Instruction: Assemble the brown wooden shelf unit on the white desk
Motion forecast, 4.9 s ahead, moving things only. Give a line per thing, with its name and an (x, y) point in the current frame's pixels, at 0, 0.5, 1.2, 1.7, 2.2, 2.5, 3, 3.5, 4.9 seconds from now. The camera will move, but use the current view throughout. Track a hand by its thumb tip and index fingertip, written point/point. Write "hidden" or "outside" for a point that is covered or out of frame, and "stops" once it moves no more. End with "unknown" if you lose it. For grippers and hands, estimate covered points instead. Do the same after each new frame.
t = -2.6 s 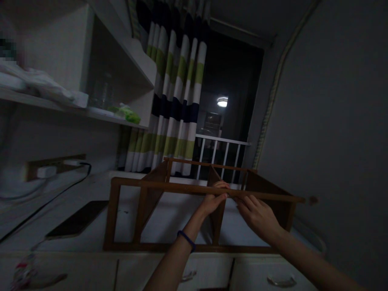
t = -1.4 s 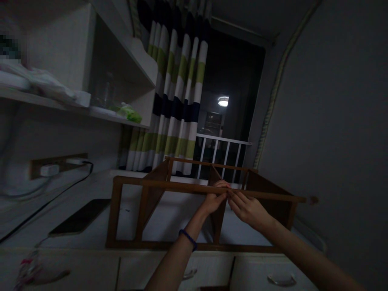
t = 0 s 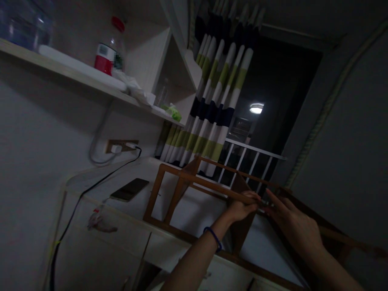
small metal screwdriver tool: (267, 204) (263, 211) (263, 214) (263, 213) hidden hidden hidden (264, 203) hidden
left hand: (260, 206)/(262, 202) (260, 205)/(263, 203) (261, 206)/(263, 204) (260, 208)/(263, 204) (261, 209)/(264, 203) (261, 215)/(263, 203) (264, 221)/(263, 201) (260, 210)/(261, 199) (256, 201)/(259, 197)
right hand: (270, 209)/(268, 192) (287, 229)/(269, 216) (278, 233)/(255, 219) (272, 230)/(254, 219) (265, 226)/(253, 217) (262, 223)/(254, 214) (262, 212)/(251, 204) (265, 205)/(266, 197) (260, 205)/(254, 211)

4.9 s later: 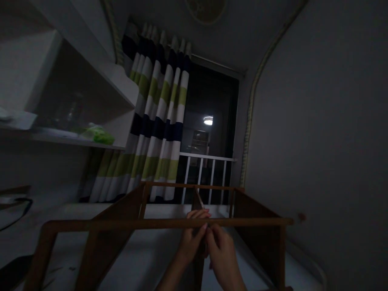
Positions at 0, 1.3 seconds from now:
right hand: (208, 227)/(204, 236) (213, 226)/(211, 215)

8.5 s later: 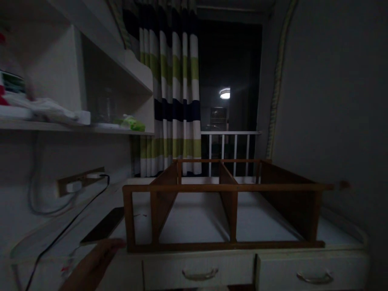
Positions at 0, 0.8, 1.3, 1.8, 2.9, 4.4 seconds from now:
small screw: hidden (241, 278) (234, 251) stops
left hand: (118, 247)/(122, 247) (241, 275)/(242, 277) (229, 248)/(229, 238) (225, 228)/(227, 217) unknown

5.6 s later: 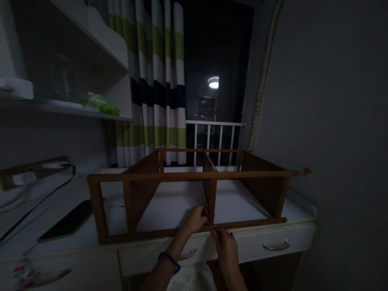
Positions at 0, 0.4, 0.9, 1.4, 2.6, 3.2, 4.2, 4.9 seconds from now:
left hand: (209, 218)/(211, 215) (208, 218)/(212, 214) (210, 217)/(212, 213) (209, 218)/(213, 212) (202, 226)/(205, 230) (202, 229)/(205, 230) (201, 229)/(205, 230) (198, 229)/(204, 230)
right hand: (215, 230)/(214, 235) (215, 229)/(218, 224) (216, 231)/(216, 227) (215, 235)/(212, 232) (215, 233)/(214, 232) (212, 229)/(213, 233) (213, 228)/(213, 236) (214, 233)/(213, 231)

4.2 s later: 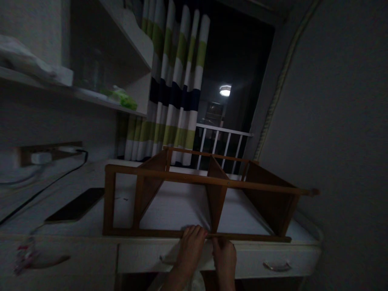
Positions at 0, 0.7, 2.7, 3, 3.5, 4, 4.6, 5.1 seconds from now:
left hand: (203, 236)/(207, 237) (200, 234)/(205, 237) (201, 267)/(204, 260) (207, 243)/(210, 245) (208, 240)/(213, 232) (208, 240)/(212, 237) stops
right hand: (216, 236)/(214, 245) (215, 241)/(214, 240) (214, 240)/(212, 242) (215, 242)/(214, 244) stops

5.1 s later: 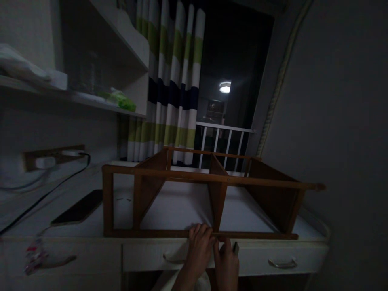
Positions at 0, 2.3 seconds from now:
left hand: (211, 237)/(215, 236) (219, 244)/(221, 245)

